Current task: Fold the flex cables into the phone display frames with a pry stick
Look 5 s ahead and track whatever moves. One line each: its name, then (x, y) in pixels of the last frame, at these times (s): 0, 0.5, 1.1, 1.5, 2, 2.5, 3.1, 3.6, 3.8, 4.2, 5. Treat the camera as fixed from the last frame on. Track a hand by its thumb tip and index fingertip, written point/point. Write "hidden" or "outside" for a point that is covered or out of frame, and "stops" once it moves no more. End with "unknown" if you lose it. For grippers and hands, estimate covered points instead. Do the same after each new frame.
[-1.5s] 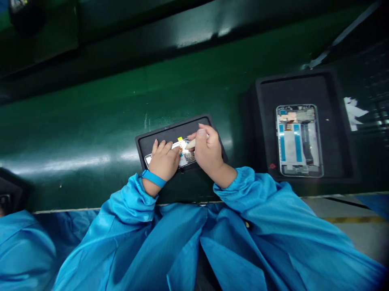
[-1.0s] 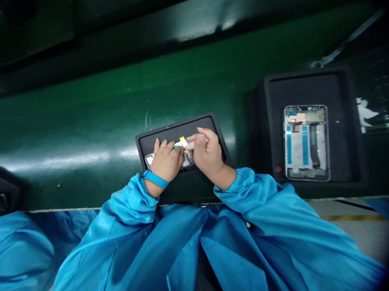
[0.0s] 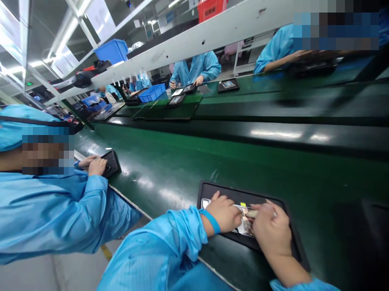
cream plastic pry stick: (252, 213) (255, 209) (258, 209) (256, 206) (255, 207) (254, 208) (252, 207) (256, 209) (264, 209) (262, 208) (266, 221)
black tray with phone display frame: (246, 222) (246, 222) (246, 222) (246, 222) (246, 222) (246, 222) (246, 222) (246, 222) (246, 222) (246, 222) (225, 195)
left hand: (241, 217)/(238, 215) (240, 213)/(238, 213) (242, 212)/(240, 210) (243, 213)/(242, 211) (241, 213)/(241, 210) (237, 208)/(238, 211) (236, 208)/(236, 212) (234, 206)/(235, 210) (235, 207)/(235, 210) (238, 209)/(236, 210) (201, 214)/(200, 204)
right hand: (262, 203)/(259, 202) (267, 203)/(266, 199) (270, 204)/(270, 197) (265, 204)/(264, 197) (252, 197)/(246, 195) (266, 200)/(265, 196) (259, 199)/(253, 195) (266, 196)/(257, 198) (285, 199)/(271, 201) (287, 198)/(276, 197) (289, 209)/(281, 208)

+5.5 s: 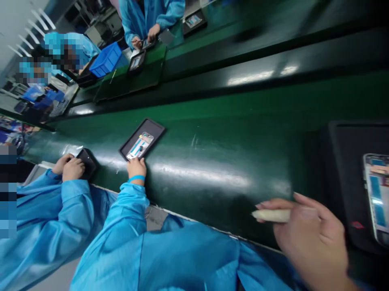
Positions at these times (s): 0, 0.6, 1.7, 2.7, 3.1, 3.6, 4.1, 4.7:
cream plastic pry stick: (274, 216) hidden hidden (248, 192) (242, 176) (236, 177) (231, 178) (242, 176)
black tray with phone display frame: (362, 186) outside (221, 171) (220, 166) stops
left hand: (143, 159)/(137, 158) (299, 208)/(280, 183) (209, 180)/(210, 174) (220, 177)/(220, 178) (220, 178)/(220, 178) (221, 178)/(219, 178) (220, 180)/(219, 181) (218, 177)/(218, 179)
right hand: (286, 200)/(288, 196) outside (236, 190)/(232, 185) (235, 162)/(233, 168) (258, 169)/(252, 161) (245, 174)/(242, 168) (240, 174)/(233, 172) (255, 170)/(251, 164)

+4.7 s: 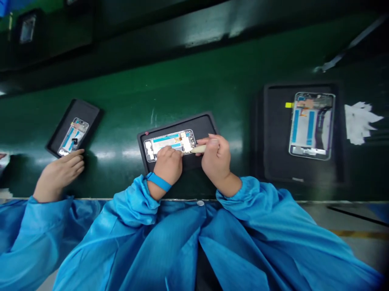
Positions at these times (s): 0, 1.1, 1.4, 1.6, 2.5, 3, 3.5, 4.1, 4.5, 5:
cream plastic pry stick: (199, 150) (195, 152) (193, 152) (193, 152) (192, 150) (192, 152) (196, 147) (201, 142) (189, 135) (186, 135)
left hand: (180, 154)/(181, 156) (181, 155)/(182, 154) (181, 154)/(182, 155) (180, 155)/(182, 155) (181, 154)/(182, 154) (181, 155)/(183, 154) (180, 155)/(181, 157) (175, 142)/(176, 143) (177, 142)/(178, 138) (177, 143)/(179, 140)
right hand: (209, 141)/(205, 136) (202, 148)/(200, 142) (201, 149)/(196, 145) (185, 146)/(184, 149) (198, 144)/(196, 140) (199, 147)/(196, 144) (194, 131)/(191, 137) (212, 123)/(206, 127) (199, 119)/(193, 119) (193, 124)/(189, 120)

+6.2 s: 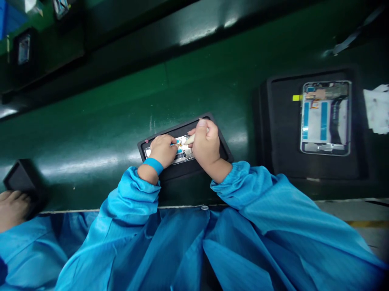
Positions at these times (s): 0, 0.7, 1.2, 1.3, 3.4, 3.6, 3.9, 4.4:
black tray with phone display frame: (316, 126) (316, 126) (316, 126) (316, 126) (316, 126) (315, 127) (236, 123) (180, 153)
right hand: (200, 121)/(195, 123) (198, 121)/(191, 126) (199, 119)/(192, 124) (201, 116)/(195, 120) (370, 145)/(382, 142) (358, 148)/(349, 160) (267, 162)/(255, 170) (216, 178)/(211, 171)

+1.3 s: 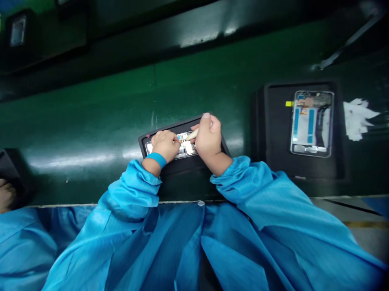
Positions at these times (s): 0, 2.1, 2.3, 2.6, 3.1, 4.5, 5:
cream plastic pry stick: (193, 135) hidden hidden hidden hidden hidden (224, 162)
black tray with phone display frame: (303, 131) (303, 131) (305, 130) (237, 120) (180, 149) (176, 153) (176, 153)
right hand: (204, 113)/(197, 118) (349, 147)/(358, 146) (339, 150)/(331, 161) (263, 158)/(251, 166) (215, 173)/(209, 168) (201, 168)/(203, 177) (241, 146)/(229, 143)

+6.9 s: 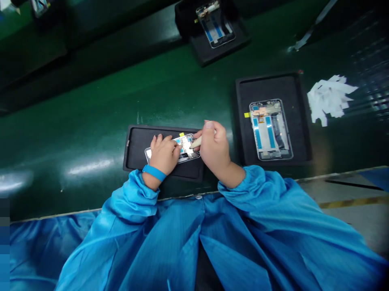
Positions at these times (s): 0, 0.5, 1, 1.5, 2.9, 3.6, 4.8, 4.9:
cream plastic pry stick: (196, 143) (188, 141) (187, 140) (185, 138) (187, 131) hidden hidden hidden
black tray with phone display frame: (214, 29) (214, 29) (214, 29) (214, 29) (214, 29) (145, 46) (162, 157) (162, 157)
left hand: (179, 147)/(178, 147) (180, 148)/(180, 144) (180, 150)/(179, 144) (177, 145)/(175, 146) (127, 144)/(120, 139) (153, 145)/(152, 141) (180, 180)/(179, 172) (177, 175)/(176, 165)
right hand: (205, 123)/(199, 125) (193, 131)/(191, 125) (171, 138)/(172, 140) (195, 122)/(192, 120) (178, 109)/(181, 107) (165, 81)/(174, 77) (177, 162)/(180, 161) (179, 162)/(180, 164)

